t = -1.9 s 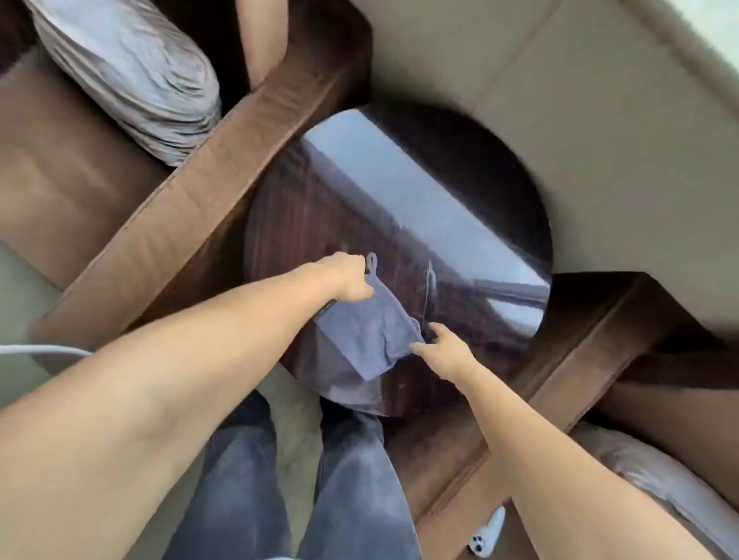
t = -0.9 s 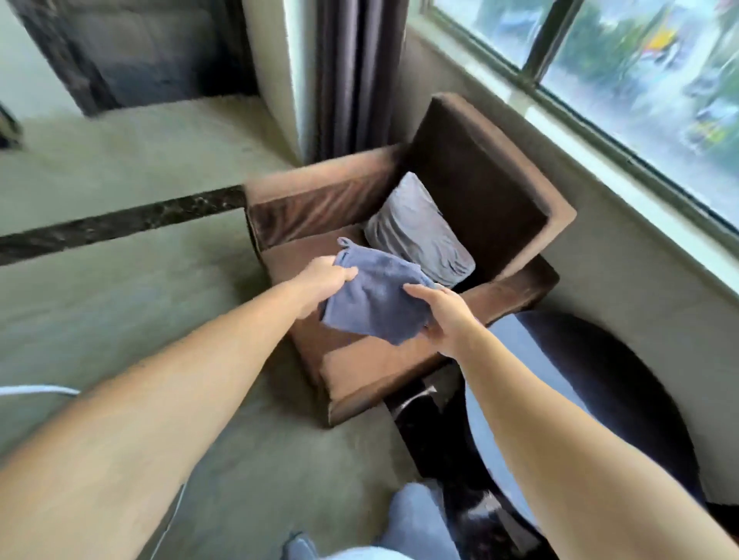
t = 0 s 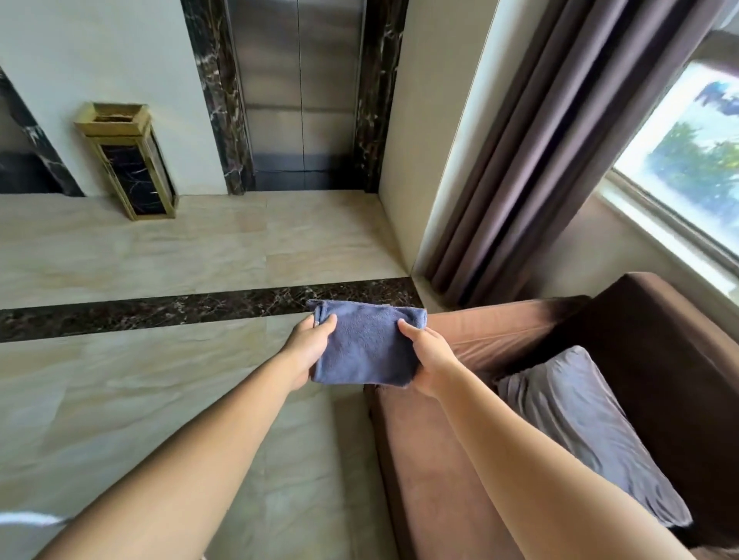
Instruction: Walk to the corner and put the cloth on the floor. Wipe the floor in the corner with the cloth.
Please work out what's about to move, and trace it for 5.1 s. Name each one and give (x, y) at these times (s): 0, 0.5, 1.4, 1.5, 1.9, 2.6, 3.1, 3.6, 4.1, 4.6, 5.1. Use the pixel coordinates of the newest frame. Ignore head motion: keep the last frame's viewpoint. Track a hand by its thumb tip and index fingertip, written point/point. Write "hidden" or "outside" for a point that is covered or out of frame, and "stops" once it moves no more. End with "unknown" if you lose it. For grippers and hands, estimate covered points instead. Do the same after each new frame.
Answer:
blue-gray folded cloth: (367, 344) (339, 236) (388, 177) (389, 174) (382, 177) (393, 258) (390, 253) (387, 239) (394, 259) (379, 218) (374, 206)
left hand: (336, 314)/(337, 319) (326, 216)/(331, 219) (384, 162)/(386, 171) (385, 161)/(388, 168) (381, 169)/(383, 172) (384, 244)/(388, 242) (367, 234)/(369, 230) stops
right hand: (396, 321)/(393, 322) (364, 228)/(361, 230) (402, 176)/(402, 178) (400, 174)/(400, 175) (390, 182)/(392, 181) (385, 259)/(395, 258) (380, 256)/(387, 252) (379, 242)/(383, 239) (385, 259)/(394, 258) (371, 219)/(376, 214) (367, 209)/(369, 204)

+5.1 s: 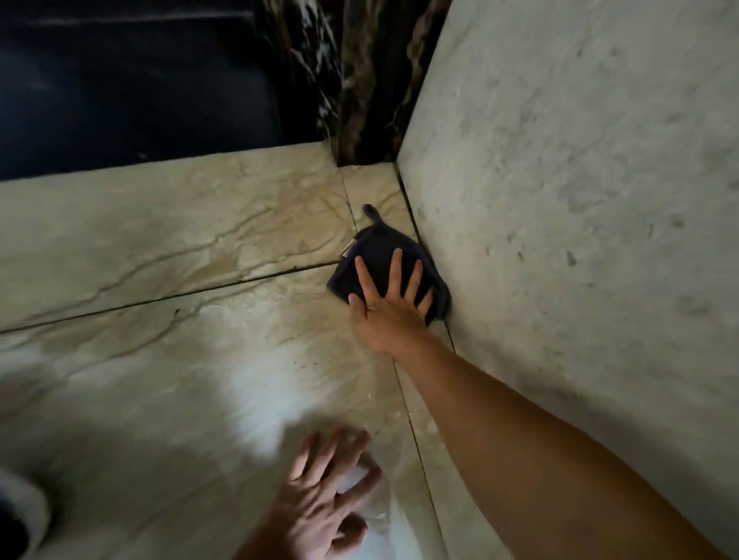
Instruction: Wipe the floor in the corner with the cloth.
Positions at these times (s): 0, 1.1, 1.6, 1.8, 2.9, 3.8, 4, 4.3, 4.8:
blue-gray folded cloth: (388, 274) (352, 194) (265, 164) (231, 98) (228, 83) (329, 184) (354, 268) (367, 266) (365, 244)
left hand: (368, 521)/(371, 468) (276, 274)/(250, 237) (269, 274)/(251, 245) (271, 275)/(251, 240) (271, 276)/(250, 238) (267, 267)/(247, 233) stops
right hand: (351, 294)/(361, 257) (318, 223)/(318, 191) (242, 204)/(233, 170) (208, 130)/(200, 104) (198, 101)/(205, 98) (303, 214)/(299, 188) (330, 319)/(329, 280) (331, 314)/(335, 272) (324, 291)/(336, 246)

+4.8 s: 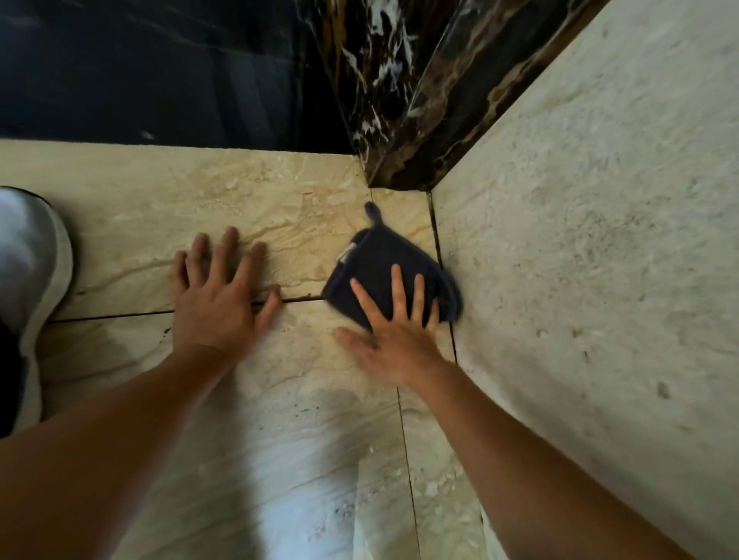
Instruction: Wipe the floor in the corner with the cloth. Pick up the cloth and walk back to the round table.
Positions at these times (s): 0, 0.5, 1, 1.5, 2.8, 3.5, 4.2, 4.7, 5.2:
blue-gray folded cloth: (390, 281) (377, 296) (350, 325) (350, 334) hidden hidden hidden hidden hidden
left hand: (276, 290)/(256, 243) (276, 287)/(256, 242) (275, 283)/(258, 245) (324, 342)/(294, 329) unknown
right hand: (338, 328)/(356, 276) (325, 350)/(337, 293) (334, 349)/(325, 350) (377, 322)/(421, 276) unknown

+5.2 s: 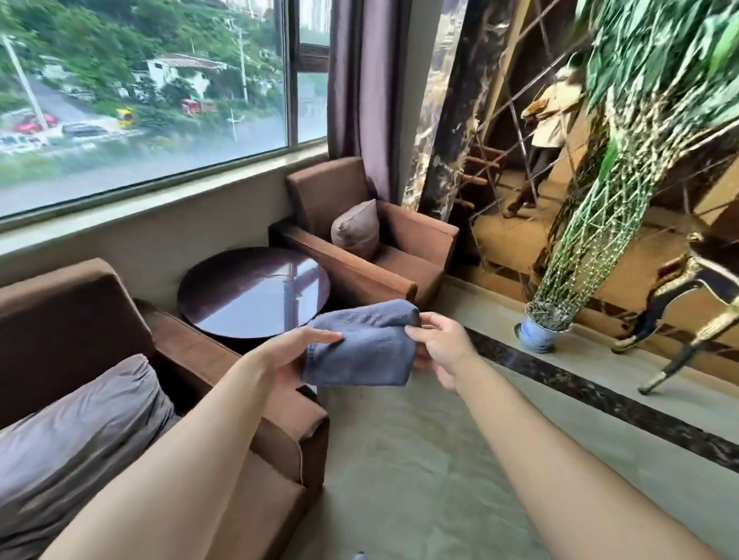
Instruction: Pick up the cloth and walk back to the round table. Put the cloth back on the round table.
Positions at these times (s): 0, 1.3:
blue-gray folded cloth: (361, 344) (257, 295)
left hand: (347, 340)/(344, 350) (256, 304)/(249, 299)
right hand: (403, 329)/(403, 321) (264, 303)/(259, 294)

